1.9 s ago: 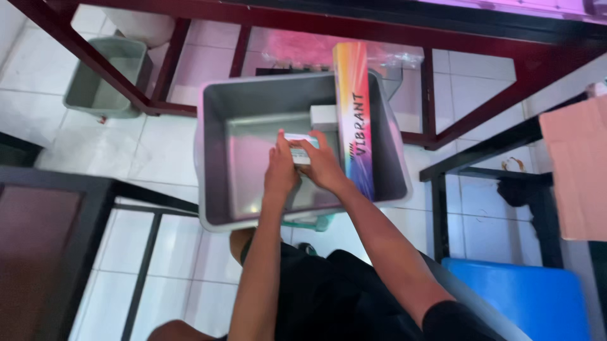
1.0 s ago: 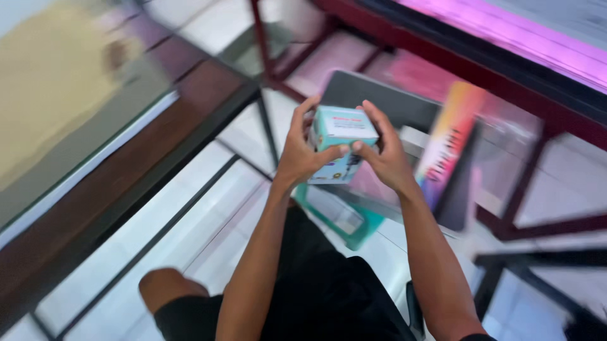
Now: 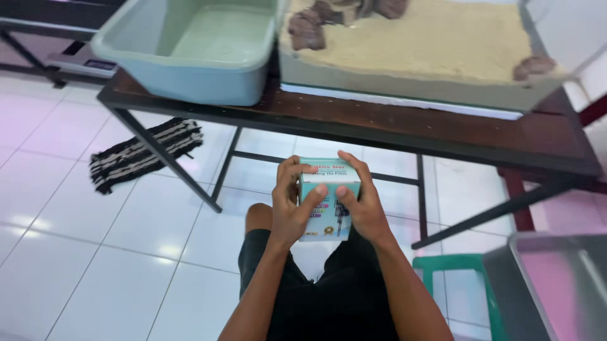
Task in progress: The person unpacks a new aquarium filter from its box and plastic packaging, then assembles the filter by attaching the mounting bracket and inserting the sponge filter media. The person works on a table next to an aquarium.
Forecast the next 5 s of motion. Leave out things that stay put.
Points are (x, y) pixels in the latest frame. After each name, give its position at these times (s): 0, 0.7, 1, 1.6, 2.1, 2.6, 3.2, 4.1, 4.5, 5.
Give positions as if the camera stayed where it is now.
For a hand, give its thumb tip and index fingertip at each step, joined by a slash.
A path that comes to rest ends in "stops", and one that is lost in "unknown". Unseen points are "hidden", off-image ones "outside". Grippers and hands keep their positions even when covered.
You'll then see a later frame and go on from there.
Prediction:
teal cardboard filter box: (327, 199) (307, 177) (313, 188) (304, 181) (313, 189) (304, 198) (307, 208) (312, 198) (306, 199) (313, 203)
left hand: (324, 188)/(315, 172) (301, 163)/(302, 161) (310, 176)/(293, 147) (327, 214)/(265, 159) (315, 217)/(302, 160) (302, 230)/(303, 170) (305, 239)/(303, 174) (310, 234)/(304, 181) (315, 233)/(292, 176) (318, 239)/(307, 188)
right hand: (338, 191)/(341, 152) (315, 165)/(314, 138) (325, 171)/(323, 145) (302, 195)/(320, 172) (313, 196)/(319, 159) (310, 189)/(311, 161) (337, 181)/(323, 170) (323, 229)/(312, 215) (325, 207)/(324, 191) (317, 213)/(318, 176)

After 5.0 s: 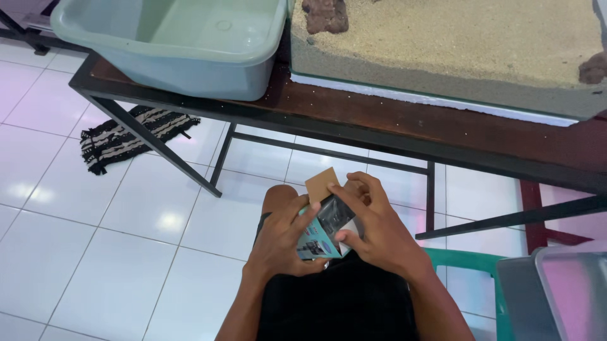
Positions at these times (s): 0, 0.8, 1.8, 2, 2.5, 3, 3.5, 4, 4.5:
teal cardboard filter box: (324, 220) (313, 206) (319, 210) (329, 208) (375, 207) (448, 217) (456, 218) (410, 210) (365, 210)
small clear zip bag: hidden (314, 201) (324, 203) (332, 202) (401, 181) (531, 134) (505, 135) (514, 138) (514, 138)
filter body in large plastic bag: hidden hidden hidden hidden (441, 224) (441, 224) (441, 224) (406, 216) (369, 211)
left hand: (328, 257)/(318, 203) (317, 242)/(281, 181) (329, 244)/(305, 180) (332, 244)/(313, 173) (366, 242)/(362, 165) (416, 255)/(429, 176) (426, 255)/(436, 175) (400, 247)/(399, 169) (360, 242)/(349, 176)
right hand: (330, 236)/(331, 187) (342, 252)/(345, 223) (328, 220)/(322, 206) (333, 213)/(337, 206) (430, 179)/(422, 177) (539, 147)/(537, 148) (501, 153)/(503, 132) (415, 234)/(407, 213) (382, 205)/(375, 205)

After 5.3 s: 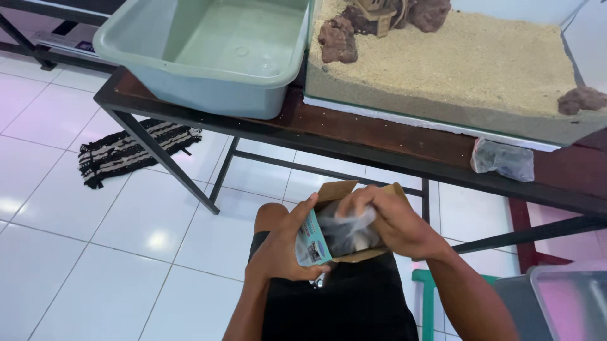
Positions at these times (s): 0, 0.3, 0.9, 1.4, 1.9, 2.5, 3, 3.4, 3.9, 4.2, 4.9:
teal cardboard filter box: (327, 232) (323, 229) (335, 200) (303, 164) (345, 102) (352, 92) stops
small clear zip bag: (503, 159) (503, 159) (503, 159) (503, 159) (503, 159) (503, 159) (503, 159) (501, 164) (500, 168) (502, 168) (451, 209)
filter body in large plastic bag: (348, 227) (358, 208) (443, 136) (431, 140) (426, 139) (426, 136) (449, 144) stops
left hand: (329, 271)/(314, 196) (329, 264)/(311, 186) (332, 241)/(298, 174) (327, 216)/(249, 159) (377, 155)/(285, 110) (382, 138)/(304, 90) (408, 168)/(389, 150) (456, 180)/(475, 167) (488, 200)/(509, 198) (482, 208)/(507, 203) (439, 200)/(444, 196)
right hand: (361, 208)/(354, 218) (396, 168)/(385, 172) (538, 113)/(549, 117) (501, 126)/(488, 128) (445, 136)/(460, 129) (428, 140)/(441, 120) (415, 156)/(467, 124) (487, 167)/(523, 136) (478, 180)/(485, 158) (509, 176)/(511, 167) (452, 216)/(458, 208)

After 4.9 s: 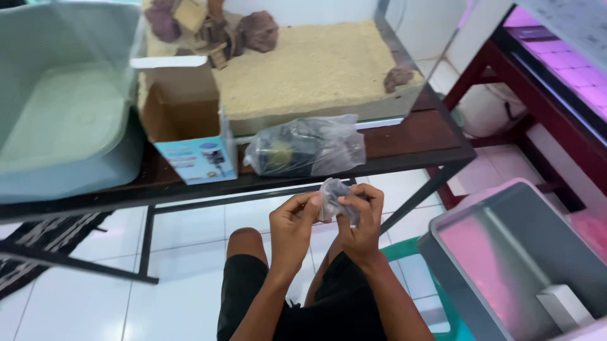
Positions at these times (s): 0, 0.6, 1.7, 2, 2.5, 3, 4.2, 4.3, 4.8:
small clear zip bag: (337, 201) (248, 225) (184, 270) (199, 266) (243, 238) (329, 207) (368, 202) (368, 202) (361, 205)
short dark plastic tube: hidden hidden hidden hidden hidden (343, 182) (381, 137) stops
left hand: (319, 199)/(324, 193) (244, 231)/(243, 227) (154, 282)/(150, 258) (220, 268)/(209, 244) (264, 248)/(248, 218) (336, 225)/(338, 214) (373, 217)/(374, 195) (372, 218)/(374, 196) (376, 218)/(378, 204)
right hand: (341, 207)/(341, 199) (244, 234)/(250, 227) (209, 244)/(212, 245) (208, 249)/(202, 243) (256, 236)/(244, 228) (357, 189)/(358, 178) (384, 152)/(394, 135) (385, 153)/(393, 138) (368, 204)/(361, 201)

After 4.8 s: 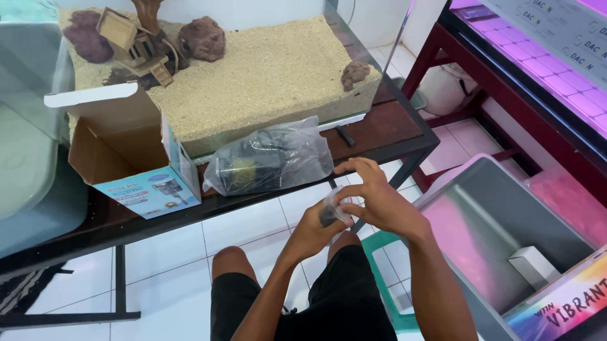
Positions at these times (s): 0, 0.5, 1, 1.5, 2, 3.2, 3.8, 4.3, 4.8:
small clear zip bag: (335, 208) (336, 207) (340, 198) (335, 198) (336, 206) (320, 198) (330, 202) (324, 200) (318, 207)
dark plastic tube with side nub: hidden hidden (373, 125) (362, 130) stops
left hand: (351, 220)/(351, 204) (354, 221)/(348, 194) (353, 212)/(350, 196) (358, 220)/(348, 191) (358, 223)/(346, 184) (333, 212)/(329, 208) (328, 219)/(337, 196) (323, 212)/(328, 184) (307, 227)/(316, 188)
right hand: (341, 207)/(334, 204) (341, 214)/(342, 204) (378, 132)/(382, 126) (369, 147)/(369, 138) (349, 199)/(344, 200) (334, 148)/(341, 142) (338, 201)/(333, 197) (342, 190)/(344, 177) (332, 155)/(331, 148)

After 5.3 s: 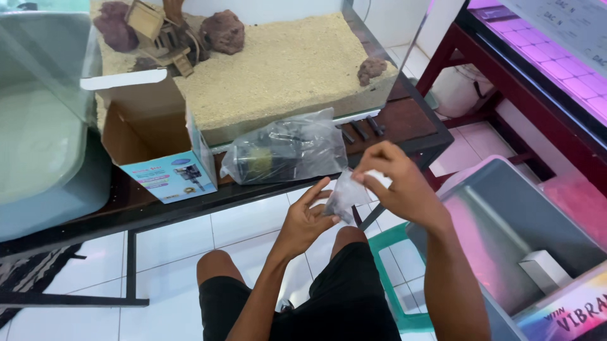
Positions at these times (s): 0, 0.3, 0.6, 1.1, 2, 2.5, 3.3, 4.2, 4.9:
small clear zip bag: (347, 196) (348, 200) (345, 200) (352, 196) (342, 222) (299, 180) (162, 145) hidden hidden
dark plastic elbow pipe: hidden hidden (336, 208) (353, 194) (390, 160) (335, 159) (214, 182) (288, 149) (342, 137)
left hand: (338, 220)/(327, 180) (341, 218)/(330, 184) (332, 204)/(326, 193) (342, 199)/(340, 185) (315, 196)/(327, 197) (298, 169)/(298, 169) (149, 156)/(145, 120) (255, 160)/(261, 131) (287, 170)/(280, 137)
right hand: (355, 175)/(357, 173) (361, 191)/(355, 185) (352, 198)/(350, 193) (362, 196)/(356, 189) (402, 164)/(402, 152) (346, 157)/(346, 148) (226, 176)/(221, 160) (300, 149)/(303, 137) (341, 133)/(341, 127)

